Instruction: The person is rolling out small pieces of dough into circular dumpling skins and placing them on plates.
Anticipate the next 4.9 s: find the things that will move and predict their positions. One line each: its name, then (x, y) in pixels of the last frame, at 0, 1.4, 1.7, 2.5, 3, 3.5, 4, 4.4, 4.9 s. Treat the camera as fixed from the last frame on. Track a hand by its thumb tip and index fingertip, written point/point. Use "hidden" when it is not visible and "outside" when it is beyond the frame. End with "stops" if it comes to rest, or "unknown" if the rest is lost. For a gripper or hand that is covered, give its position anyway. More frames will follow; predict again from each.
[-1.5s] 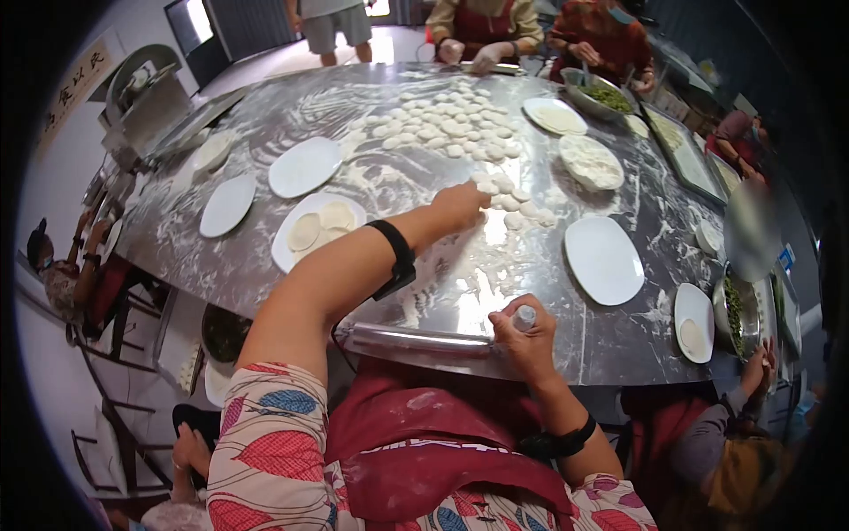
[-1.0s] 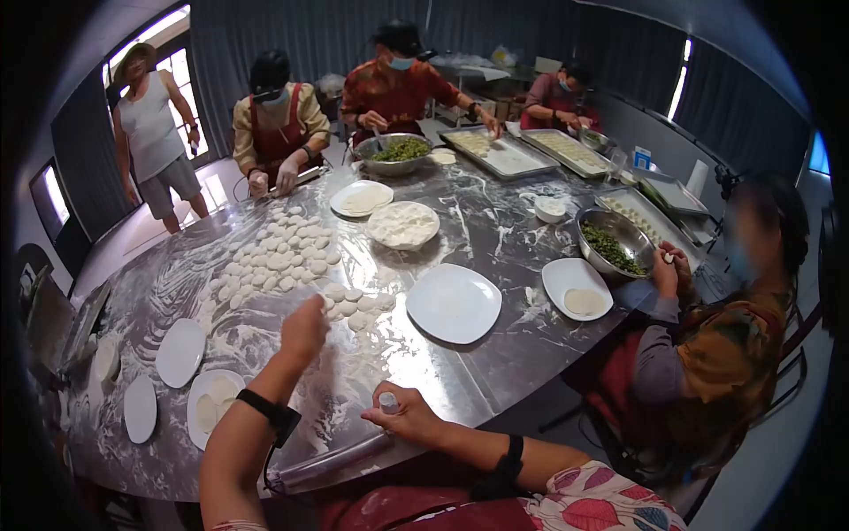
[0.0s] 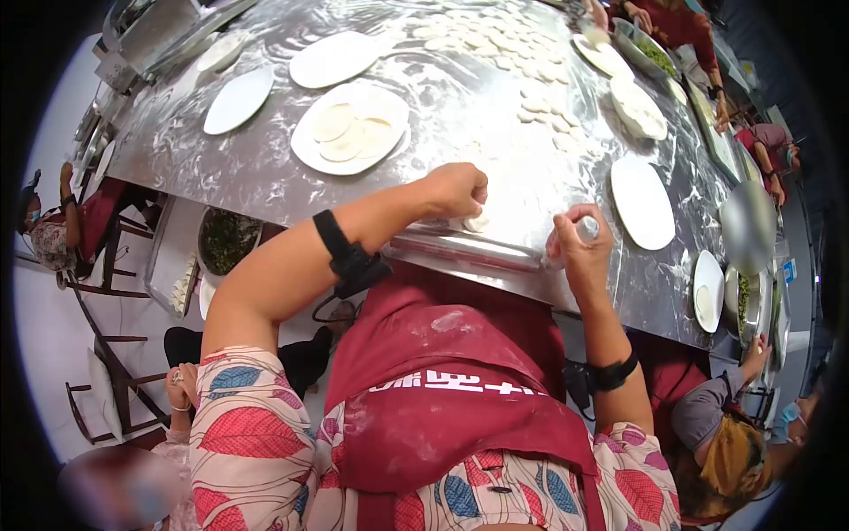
metal rolling pin with upright handle: (467, 250) (471, 215) (468, 233) (470, 247) (468, 247) (470, 240) (470, 233) (475, 253) (451, 246)
dough piece / dumpling skin: (475, 220) hidden (493, 213) (493, 214) (493, 216) (495, 217) (494, 214) (498, 221) (345, 123)
left hand: (476, 212)/(475, 203) (495, 196)/(491, 195) (485, 209)/(486, 206) (483, 203)/(483, 203) (487, 210)/(488, 204) (488, 211)/(489, 204) (498, 210)/(487, 204) (493, 218)/(494, 207) (350, 74)/(335, 67)
right hand: (557, 211)/(566, 217) (544, 157)/(553, 169) (554, 187)/(564, 197) (558, 211)/(564, 221) (556, 211)/(565, 223) (555, 197)/(564, 208) (553, 183)/(563, 196) (557, 217)/(569, 225) (554, 221)/(564, 229)

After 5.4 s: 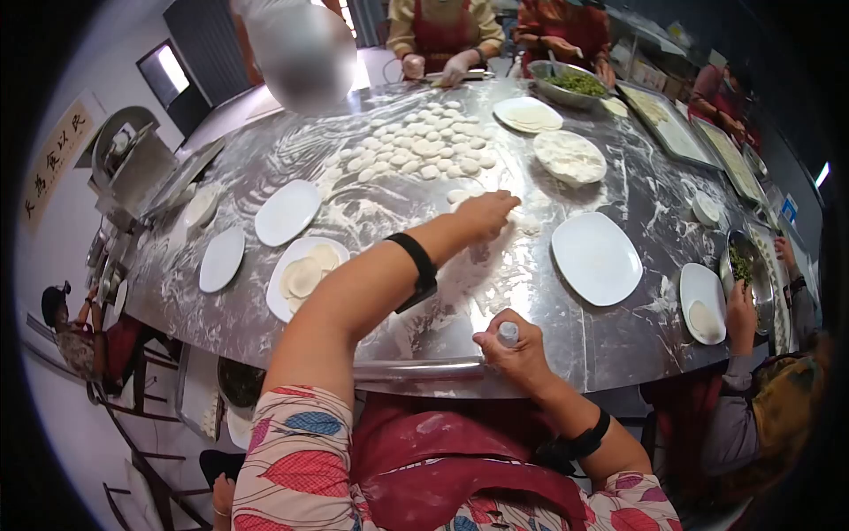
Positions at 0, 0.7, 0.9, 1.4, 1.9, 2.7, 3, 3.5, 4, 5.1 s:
dough piece / dumpling skin: (512, 215) (478, 252) (469, 271) (449, 312) (437, 339) (432, 339) (432, 334) (434, 333) (436, 332) (120, 473)
left hand: (503, 222)/(517, 203) (470, 258)/(473, 253) (427, 325)/(433, 312) (444, 323)/(442, 311) (435, 336)/(437, 325) (430, 338)/(430, 329) (431, 330)/(429, 322) (437, 335)/(431, 328) (429, 336)/(426, 329) (121, 478)/(118, 494)
right hand: (476, 337)/(490, 338) (476, 344)/(490, 347) (478, 342)/(492, 344) (477, 334)/(492, 334) (481, 337)/(493, 339) (475, 316)/(490, 320) (464, 293)/(477, 298) (467, 290)/(477, 292) (467, 305)/(478, 298) (486, 307)/(496, 300)

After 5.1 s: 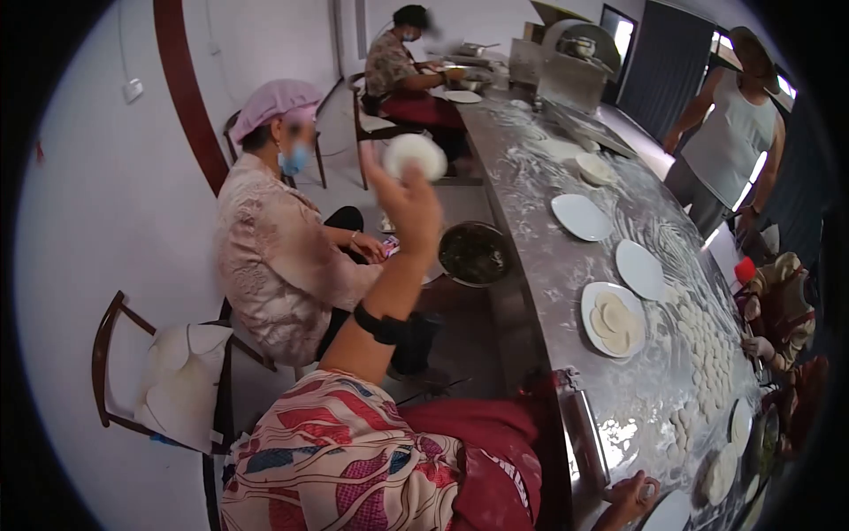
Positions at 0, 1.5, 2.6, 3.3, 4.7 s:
metal rolling pin with upright handle: (584, 435) (595, 454) (599, 446) (604, 439) (605, 435)
dough piece / dumpling skin: (414, 158) (600, 444) (598, 446) hidden (604, 443)
left hand: (410, 160)/(369, 145) (615, 443)/(621, 439) (608, 441)/(611, 437) (617, 450)/(618, 447) (620, 441)/(618, 436)
right hand: (642, 471)/(646, 476) (634, 476)/(636, 485) (646, 467)/(643, 477) (651, 460)/(648, 472) (662, 448)/(661, 457)

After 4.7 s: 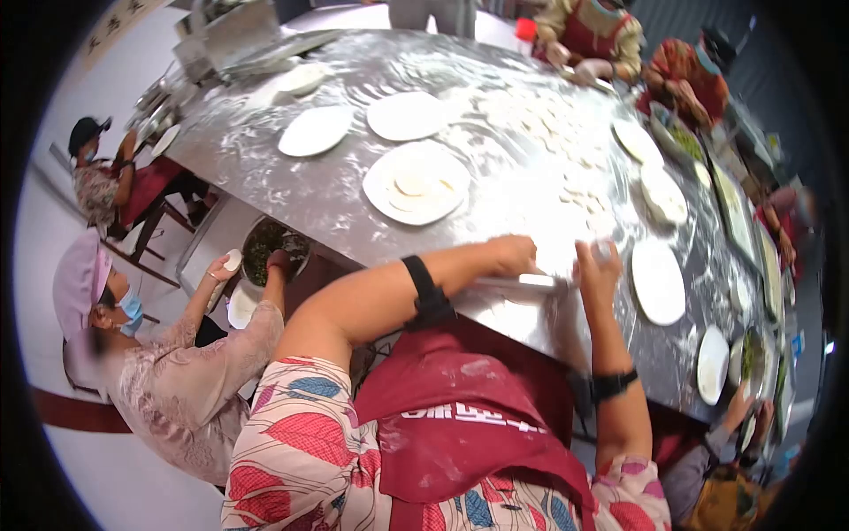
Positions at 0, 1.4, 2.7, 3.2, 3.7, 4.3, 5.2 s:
metal rolling pin with upright handle: (511, 283) (515, 297) (513, 300) (516, 291) (516, 283) (517, 291) (513, 294)
dough piece / dumpling skin: (525, 275) (404, 185) stops
dough piece / dumpling skin: hidden (598, 200) (536, 278) (537, 277) (539, 276) (542, 274) (544, 283)
left hand: (533, 271)/(527, 266) (562, 216)/(565, 207) (529, 273)/(531, 270) (528, 275)/(528, 272) (527, 270)/(528, 267) (527, 269)/(526, 265) (527, 279)/(526, 276)
right hand: (579, 242)/(587, 249) (577, 289)/(586, 295) (583, 276)/(590, 284) (582, 259)/(589, 268) (578, 245)/(586, 255) (581, 262)/(589, 271) (580, 270)/(588, 281)

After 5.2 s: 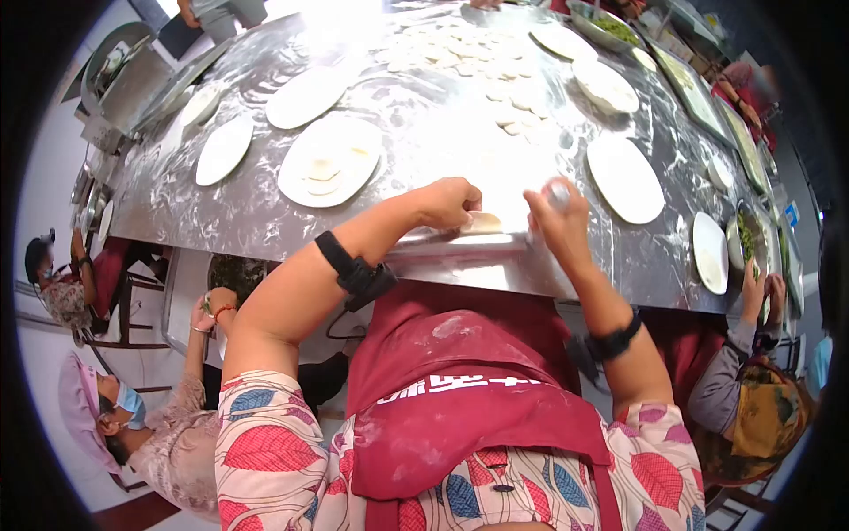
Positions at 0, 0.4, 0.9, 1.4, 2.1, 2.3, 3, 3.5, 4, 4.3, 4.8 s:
metal rolling pin with upright handle: (458, 243) (457, 251) (458, 237) (454, 234) (440, 262) (447, 263) (461, 262) (462, 263) (461, 243) (457, 249) (457, 249)
dough piece / dumpling skin: (482, 223) (477, 221) (484, 217) (488, 215) (318, 168) stops
dough piece / dumpling skin: hidden hidden hidden hidden (488, 142) (488, 142) (512, 129) (493, 220) (479, 220) (471, 221) (474, 225)
left hand: (472, 219)/(471, 216) (468, 219)/(466, 216) (476, 215)/(476, 212) (474, 208)/(473, 205) (317, 126)/(311, 119) (400, 122)/(398, 114) (513, 150)/(510, 136) (497, 213)/(498, 214) (486, 211)/(478, 207) (469, 213)/(467, 206) (470, 215)/(467, 212)
right hand: (525, 194)/(539, 202) (528, 199)/(542, 207) (523, 178)/(536, 188) (514, 160)/(527, 168) (530, 228)/(544, 234) (533, 230)/(545, 234) (531, 229)/(545, 233) (531, 227)/(546, 232) (526, 188)/(538, 190) (528, 199)/(541, 205) (529, 199)/(542, 206)

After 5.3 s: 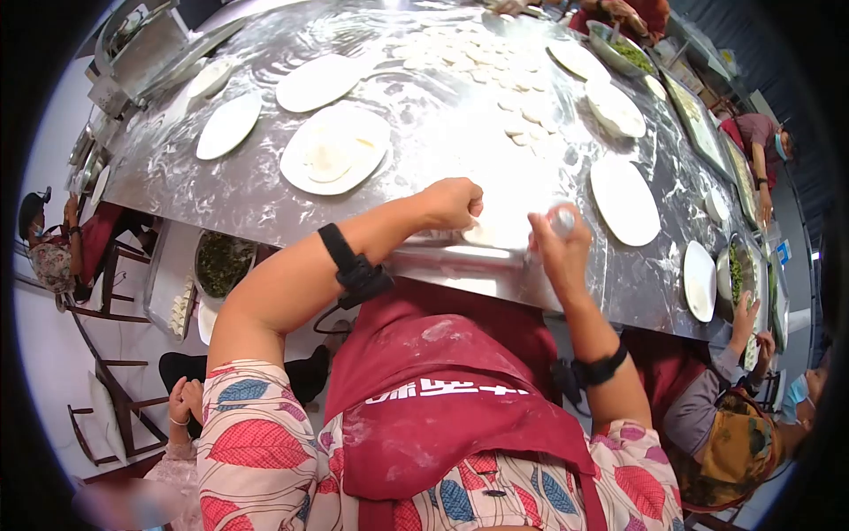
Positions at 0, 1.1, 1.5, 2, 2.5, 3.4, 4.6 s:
dough piece / dumpling skin: (476, 231) (476, 227) (477, 228) (478, 229) (478, 223) (479, 225) (330, 131)
left hand: (470, 220)/(472, 217) (474, 217)/(472, 213) (470, 217)/(467, 213) (467, 225)/(472, 221) (470, 219)/(472, 212) (470, 219)/(472, 214) (478, 128)/(487, 111)
right hand: (533, 214)/(546, 224) (531, 213)/(544, 221) (532, 218)/(546, 228) (532, 215)/(543, 225) (527, 199)/(540, 209) (529, 199)/(543, 209) (534, 236)/(545, 242)

